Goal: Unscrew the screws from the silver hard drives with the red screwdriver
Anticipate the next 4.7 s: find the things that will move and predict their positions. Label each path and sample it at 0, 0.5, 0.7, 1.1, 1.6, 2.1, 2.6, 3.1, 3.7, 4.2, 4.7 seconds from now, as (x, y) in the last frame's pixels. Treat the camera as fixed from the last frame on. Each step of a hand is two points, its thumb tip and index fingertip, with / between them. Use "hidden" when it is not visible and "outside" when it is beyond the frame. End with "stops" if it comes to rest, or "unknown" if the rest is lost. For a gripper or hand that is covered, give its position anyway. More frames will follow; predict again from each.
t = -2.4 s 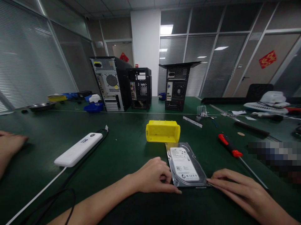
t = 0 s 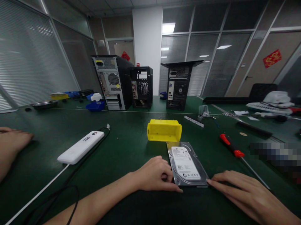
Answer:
red and black screwdriver: (236, 151) (236, 151) (235, 149) (229, 136) (238, 138) (235, 139) (234, 140) (235, 140) (235, 140) (236, 141) (238, 143)
right hand: (224, 195)/(208, 184) (230, 159)/(229, 151) (226, 148)/(234, 146) (225, 132)/(218, 127) (233, 140)/(227, 132) (231, 143)/(227, 132) (231, 145)/(226, 134) (231, 144)/(226, 134) (231, 144)/(227, 134) (232, 148)/(227, 136) (236, 143)/(230, 132)

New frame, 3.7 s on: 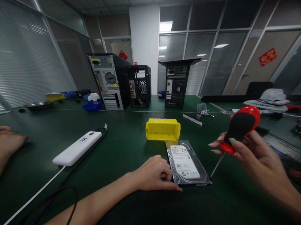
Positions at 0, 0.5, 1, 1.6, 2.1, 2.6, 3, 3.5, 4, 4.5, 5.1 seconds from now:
red and black screwdriver: (234, 137) (235, 138) (237, 140) (247, 143) (231, 138) (229, 138) (227, 136) (232, 136) (245, 140) (239, 139) (238, 140)
right hand: (229, 141)/(225, 131) (230, 145)/(225, 133) (235, 140)/(228, 129) (242, 139)/(231, 130) (234, 134)/(217, 130) (225, 133)/(219, 131) (232, 131)/(215, 122) (228, 137)/(219, 131) (237, 136)/(234, 141) (239, 138)/(224, 131) (240, 138)/(226, 134)

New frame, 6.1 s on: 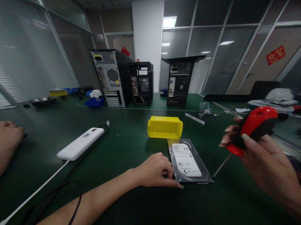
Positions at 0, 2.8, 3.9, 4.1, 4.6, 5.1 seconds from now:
red and black screwdriver: (245, 137) (255, 144) (255, 142) (258, 144) (256, 143) (255, 141)
right hand: (241, 137)/(234, 125) (250, 151)/(258, 107) (250, 147)/(249, 113) (255, 144)/(245, 120) (253, 147)/(283, 103) (268, 135)/(264, 108)

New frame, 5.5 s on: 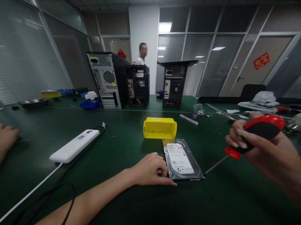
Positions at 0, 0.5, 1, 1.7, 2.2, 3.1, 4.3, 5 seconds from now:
red and black screwdriver: (245, 141) (230, 139) (231, 138) (236, 140) (236, 140) (237, 139) (237, 139) (241, 140)
left hand: (174, 189)/(161, 182) (174, 190)/(160, 182) (174, 189)/(160, 182) (174, 188)/(160, 182) (173, 188)/(161, 182) (145, 138)/(132, 148) (114, 136)/(116, 133) (116, 137)/(118, 131)
right hand: (238, 135)/(243, 127) (234, 128)/(230, 114) (239, 124)/(232, 109) (236, 129)/(248, 114) (239, 132)/(239, 118) (264, 126)/(235, 119) (247, 129)/(233, 122) (240, 131)/(237, 119)

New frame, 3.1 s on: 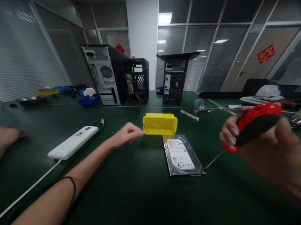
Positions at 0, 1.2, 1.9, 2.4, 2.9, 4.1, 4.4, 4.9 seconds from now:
red and black screwdriver: (243, 133) (243, 133) (248, 135) (236, 131) (239, 130) (241, 131) (240, 131) (243, 132)
left hand: (144, 134)/(131, 144) (113, 132)/(115, 129) (114, 133)/(117, 128) (125, 125)/(127, 120) (156, 129)/(158, 128) (149, 125)/(145, 127) (148, 123)/(145, 125) (152, 130)/(149, 131)
right hand: (276, 119)/(242, 112) (255, 122)/(239, 115) (247, 124)/(243, 112) (237, 125)/(242, 108) (228, 126)/(245, 112) (230, 124)/(240, 106) (228, 124)/(239, 106) (261, 118)/(245, 112)

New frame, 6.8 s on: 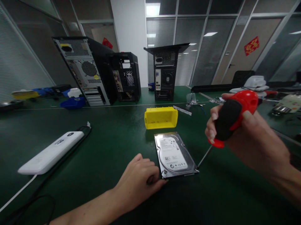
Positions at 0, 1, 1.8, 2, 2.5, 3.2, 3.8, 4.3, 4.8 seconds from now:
red and black screwdriver: (225, 126) (232, 128) (231, 127) (231, 128) (228, 127) (222, 125) (224, 125) (226, 126) (227, 126)
left hand: (162, 183)/(152, 186) (160, 180)/(164, 173) stops
right hand: (242, 114)/(226, 100) (230, 119)/(231, 116) (227, 118)/(230, 115) (228, 118)/(232, 116) (240, 115)/(221, 94) (227, 117)/(221, 94) (216, 121)/(225, 104) (221, 116)/(225, 102) (215, 120)/(215, 117)

